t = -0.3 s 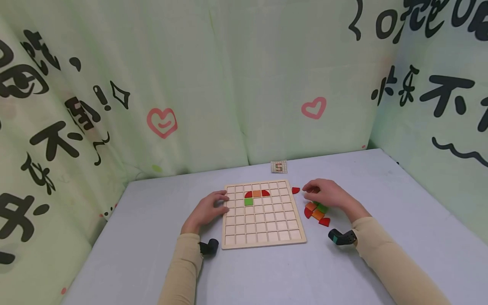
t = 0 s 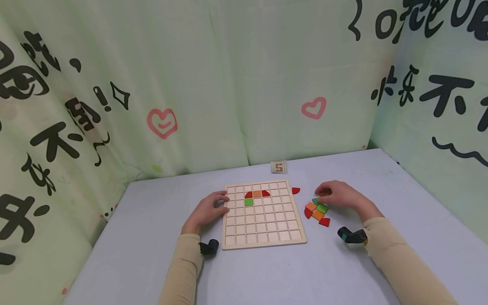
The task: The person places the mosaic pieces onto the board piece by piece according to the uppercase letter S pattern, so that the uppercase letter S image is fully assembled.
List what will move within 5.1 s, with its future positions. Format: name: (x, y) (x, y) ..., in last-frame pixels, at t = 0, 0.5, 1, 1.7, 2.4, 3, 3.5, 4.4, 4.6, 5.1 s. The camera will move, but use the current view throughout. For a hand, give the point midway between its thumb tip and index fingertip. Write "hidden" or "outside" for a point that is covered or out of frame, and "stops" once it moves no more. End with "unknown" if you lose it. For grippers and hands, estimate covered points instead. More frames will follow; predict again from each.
dark green quarter-circle tile: (315, 201) (314, 200) (313, 200) (313, 199) (312, 197) (307, 196) (307, 196) (277, 200) (265, 204) (251, 210)
right hand: (320, 197) (318, 199) (316, 199) (314, 192) (317, 196) (314, 195) (312, 196) (283, 199) (272, 203) (257, 209)

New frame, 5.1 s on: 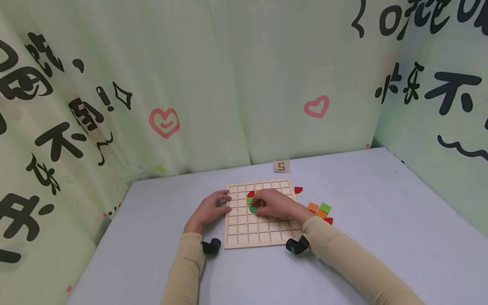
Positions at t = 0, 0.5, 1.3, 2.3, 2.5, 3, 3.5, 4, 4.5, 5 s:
right hand: (259, 208) (258, 209) (257, 209) (256, 208) (257, 205) (257, 208) (258, 207) (258, 207) (280, 191) (314, 196)

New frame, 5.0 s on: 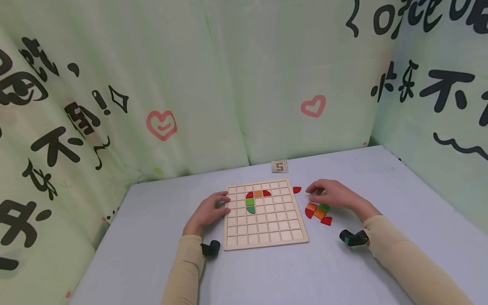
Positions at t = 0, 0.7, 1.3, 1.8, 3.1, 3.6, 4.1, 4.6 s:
orange square tile: (311, 207) (310, 205) (308, 200) (304, 194) (266, 195) (260, 207) stops
right hand: (312, 195) (313, 203) (312, 199) (307, 193) (271, 195) (264, 207) stops

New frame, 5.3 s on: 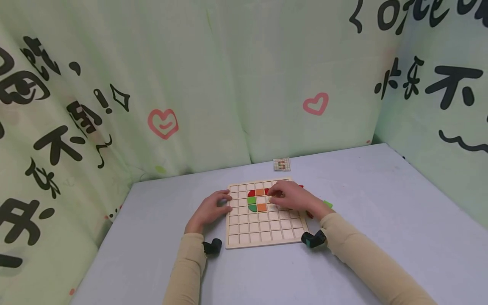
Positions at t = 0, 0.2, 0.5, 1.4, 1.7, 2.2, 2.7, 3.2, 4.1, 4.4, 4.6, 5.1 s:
red quarter-circle tile: (298, 188) (298, 188) (298, 188) (299, 187) (298, 188) (296, 188) (299, 191) (300, 190) (302, 189) (303, 187) (301, 186) (281, 200)
right hand: (275, 197) (287, 189) (301, 185) (304, 185) (303, 184) (299, 186) (303, 189) (306, 190) (306, 188) (306, 188) (304, 187) (285, 199)

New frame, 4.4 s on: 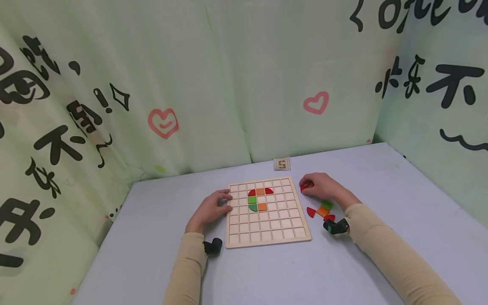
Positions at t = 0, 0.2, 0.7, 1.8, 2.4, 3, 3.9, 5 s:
red quarter-circle tile: (303, 186) (302, 185) (281, 200) (271, 206) stops
right hand: (306, 187) (304, 186) (286, 198) (275, 205) (275, 205) (277, 202) (327, 198) (331, 206)

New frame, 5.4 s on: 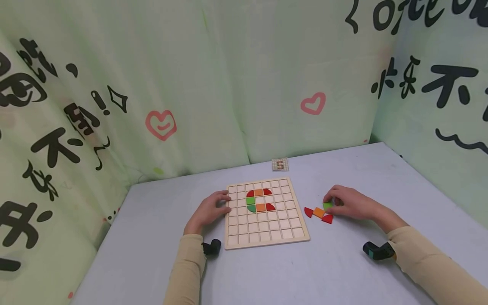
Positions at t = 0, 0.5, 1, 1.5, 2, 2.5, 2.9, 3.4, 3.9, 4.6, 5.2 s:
light green square tile: (327, 206) (319, 197) (295, 205) (276, 213) (272, 215) stops
right hand: (329, 206) (320, 198) (297, 205) (278, 213) (275, 216) (276, 215) (276, 215) (276, 214) (276, 213) (311, 204) (328, 215)

